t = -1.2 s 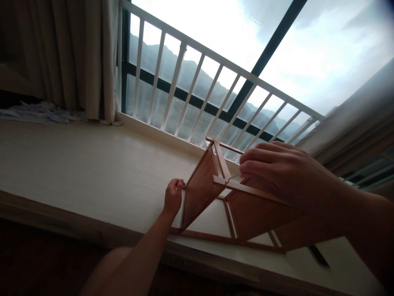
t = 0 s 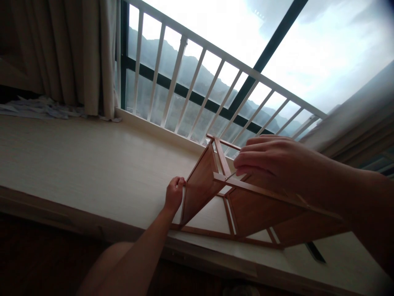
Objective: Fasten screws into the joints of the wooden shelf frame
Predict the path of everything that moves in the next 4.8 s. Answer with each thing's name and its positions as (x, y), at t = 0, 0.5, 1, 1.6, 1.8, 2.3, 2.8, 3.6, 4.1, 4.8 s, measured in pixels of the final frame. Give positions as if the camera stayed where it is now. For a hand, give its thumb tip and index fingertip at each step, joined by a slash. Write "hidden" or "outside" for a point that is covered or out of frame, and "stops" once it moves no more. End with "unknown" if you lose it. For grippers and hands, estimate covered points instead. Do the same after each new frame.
right hand: (238, 169)/(238, 175) (234, 166)/(244, 172) (239, 167)/(238, 173) (238, 172)/(239, 179) (238, 174)/(238, 179) (233, 165)/(244, 170) (239, 170)/(241, 178) (235, 173)/(240, 176) (236, 178)/(238, 181) (229, 171)/(234, 175)

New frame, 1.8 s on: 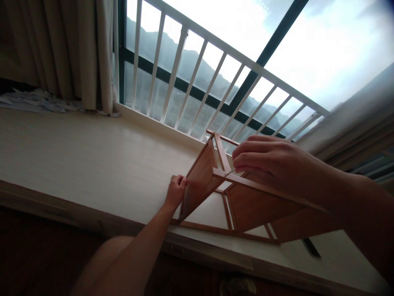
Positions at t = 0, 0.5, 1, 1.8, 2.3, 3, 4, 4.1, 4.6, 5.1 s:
metal hex key: (232, 171) (233, 169) (232, 172) (232, 170) (231, 172) (229, 170) (234, 170) (234, 170) (234, 167) (239, 165)
right hand: (237, 169)/(238, 175) (233, 160)/(244, 166) (239, 166)/(241, 173) (234, 168)/(240, 172) (236, 174)/(238, 176) (229, 166)/(234, 171) (239, 171)/(237, 172) (238, 172)/(237, 172) (243, 179)/(230, 165) (266, 192)/(264, 160)

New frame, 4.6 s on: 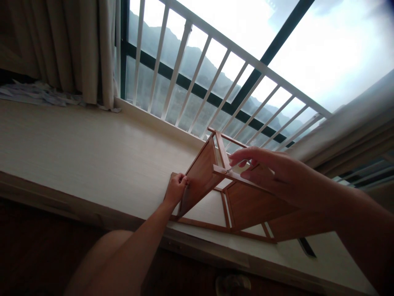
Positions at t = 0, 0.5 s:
right hand: (243, 176)/(231, 162) (266, 190)/(264, 158)

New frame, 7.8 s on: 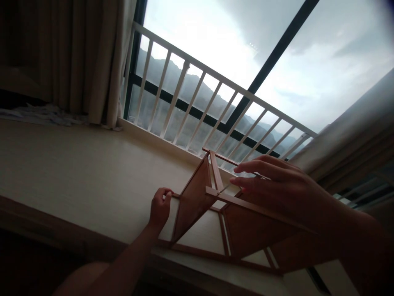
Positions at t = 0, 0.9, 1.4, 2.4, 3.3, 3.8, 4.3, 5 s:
metal hex key: (227, 186) (237, 178) (225, 189) stops
left hand: (170, 192)/(172, 194) (173, 194)/(176, 197) (172, 194)/(174, 197) (174, 195)/(176, 198) (175, 195)/(177, 199) stops
right hand: (248, 190)/(233, 186) (238, 173)/(238, 177) (238, 188)/(230, 190) (225, 175)/(237, 194) (242, 183)/(231, 189) (243, 185)/(231, 189) (251, 186)/(234, 195) (225, 179)/(249, 191)

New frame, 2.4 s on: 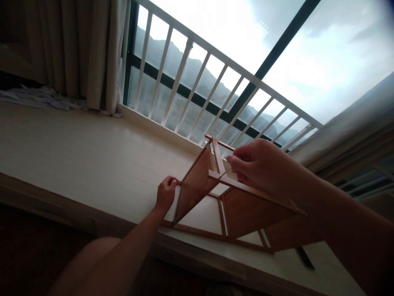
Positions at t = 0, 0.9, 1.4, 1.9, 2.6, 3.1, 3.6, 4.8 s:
metal hex key: (227, 171) (230, 172) (230, 172) (228, 172) (229, 172) (238, 169) (228, 172) (229, 170)
right hand: (227, 159)/(239, 177) (244, 166)/(233, 172) (246, 168)/(233, 172) (253, 169)/(236, 177) (228, 163)/(250, 174) (238, 160)/(243, 166) (236, 167)/(233, 169) (227, 158)/(235, 171)

